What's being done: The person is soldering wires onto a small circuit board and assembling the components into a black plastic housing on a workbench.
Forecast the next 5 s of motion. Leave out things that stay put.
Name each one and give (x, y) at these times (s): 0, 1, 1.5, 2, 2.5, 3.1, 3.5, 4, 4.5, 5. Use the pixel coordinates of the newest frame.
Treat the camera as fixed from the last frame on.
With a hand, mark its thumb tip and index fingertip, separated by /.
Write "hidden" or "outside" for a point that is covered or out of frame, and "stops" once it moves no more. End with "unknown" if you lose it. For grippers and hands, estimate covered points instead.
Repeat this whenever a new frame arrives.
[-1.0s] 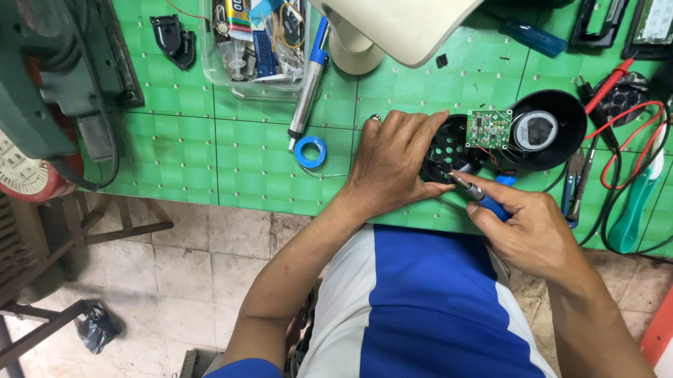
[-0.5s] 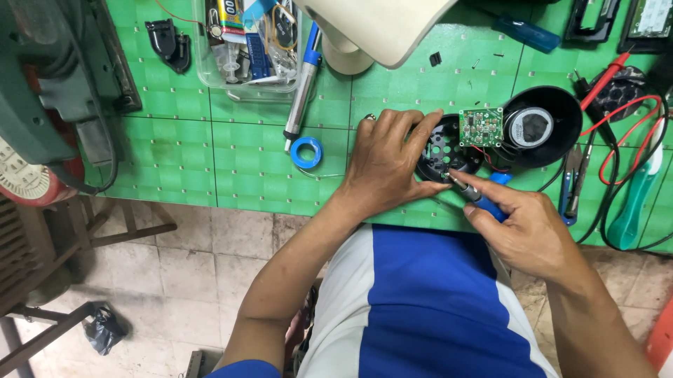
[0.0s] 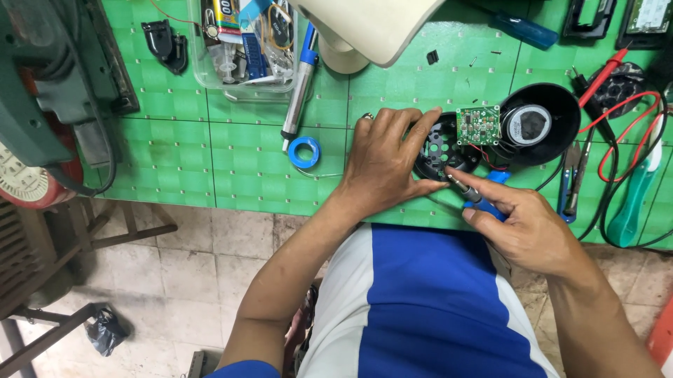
left hand: (449, 191)/(436, 111) (437, 195)/(406, 147) (433, 203)/(443, 192) (437, 192)/(443, 182) (433, 193)/(442, 181) (433, 197)/(441, 179) (429, 200)/(438, 178) (431, 182)/(437, 181) (432, 185)/(437, 183) (431, 188)/(434, 184)

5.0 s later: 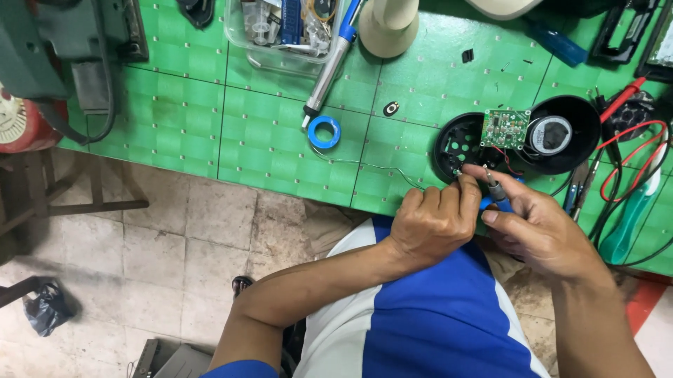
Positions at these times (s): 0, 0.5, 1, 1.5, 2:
blue-handled soldering iron: (501, 200) (529, 214) (493, 179) stops
right hand: (486, 215)/(467, 167) (527, 222)/(521, 191) (508, 188)/(503, 177) (502, 190)/(503, 171) (501, 184)/(504, 168)

